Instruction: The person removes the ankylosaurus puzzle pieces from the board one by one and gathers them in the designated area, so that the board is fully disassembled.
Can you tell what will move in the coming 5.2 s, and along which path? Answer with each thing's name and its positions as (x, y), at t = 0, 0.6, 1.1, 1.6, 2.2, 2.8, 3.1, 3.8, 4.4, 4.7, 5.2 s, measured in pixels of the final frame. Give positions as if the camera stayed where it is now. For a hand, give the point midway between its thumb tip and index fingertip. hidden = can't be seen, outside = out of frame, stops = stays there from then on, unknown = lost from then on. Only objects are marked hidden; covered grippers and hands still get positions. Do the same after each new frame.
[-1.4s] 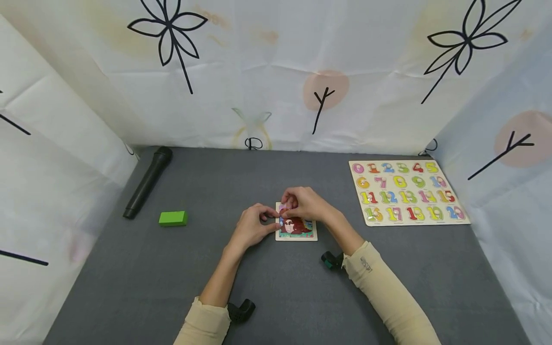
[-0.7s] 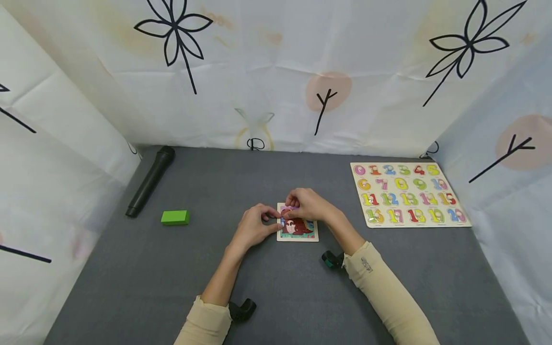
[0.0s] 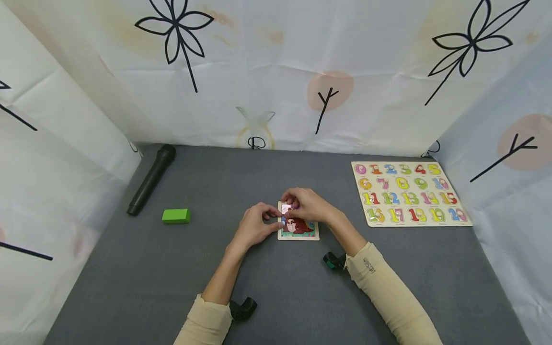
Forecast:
purple and red corner puzzle piece: (287, 208) (288, 207) (301, 202) (326, 202) stops
right hand: (282, 209) (284, 209) (298, 201) (323, 200) (326, 199) (323, 200) (311, 205) (290, 211) (290, 213) (290, 210) (297, 205)

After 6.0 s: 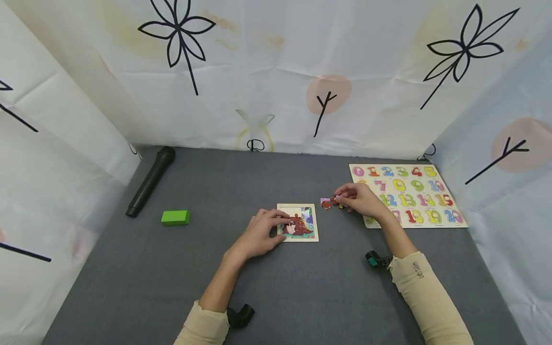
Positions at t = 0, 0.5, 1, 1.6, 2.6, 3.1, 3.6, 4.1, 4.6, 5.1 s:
purple and green corner puzzle piece: (307, 212) (307, 212) (307, 212) (307, 212) (307, 210) (307, 209) (313, 208) (339, 203) (351, 202) (351, 203)
right hand: (335, 198) (335, 201) (332, 200) (305, 210) (303, 215) (301, 212) (309, 209) (336, 202) (349, 201) (348, 203)

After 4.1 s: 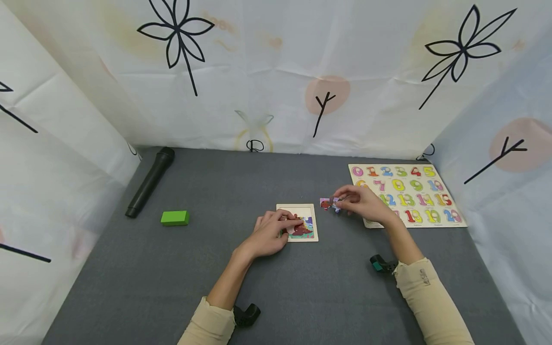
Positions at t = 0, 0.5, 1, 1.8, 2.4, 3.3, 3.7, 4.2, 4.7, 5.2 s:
purple and green corner puzzle piece: (338, 203) (350, 202) stops
blue puzzle piece with dinosaur face: hidden hidden hidden hidden (286, 222) (286, 222) (285, 222) (285, 221) (288, 219) (311, 216)
left hand: (294, 228) (293, 228) (293, 228) (293, 229) (287, 235) (280, 241) stops
right hand: (336, 202) (349, 201) (348, 203) (343, 203) (317, 210) (280, 221) (280, 222) (280, 221) (286, 219) (312, 213)

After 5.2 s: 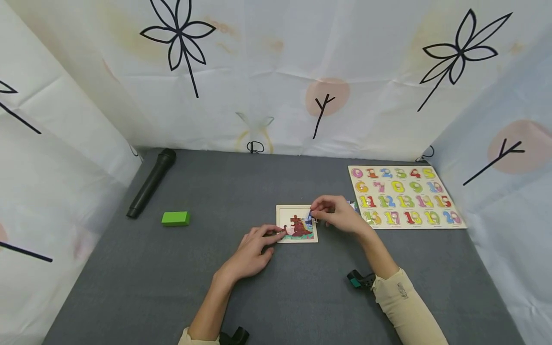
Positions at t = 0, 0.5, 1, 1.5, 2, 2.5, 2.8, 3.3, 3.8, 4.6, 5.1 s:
blue puzzle piece with dinosaur face: (311, 217) (326, 217) stops
right hand: (312, 214) (323, 216) (322, 214) (325, 215) (326, 215) (311, 217) (301, 220) (290, 222) stops

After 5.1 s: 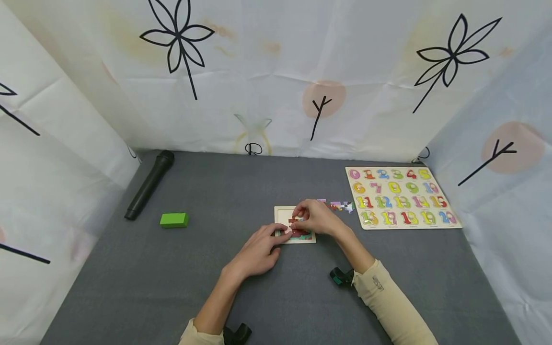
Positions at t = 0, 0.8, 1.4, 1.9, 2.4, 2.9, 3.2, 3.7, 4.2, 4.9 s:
red-brown dinosaur body puzzle piece: (296, 221) (297, 218) (307, 216) (330, 214) (339, 218) (338, 220) hidden hidden hidden hidden
right hand: (291, 223) (292, 223) (305, 216) (328, 213) (334, 215) (333, 216) (326, 216) (305, 220) (298, 225) (299, 224)

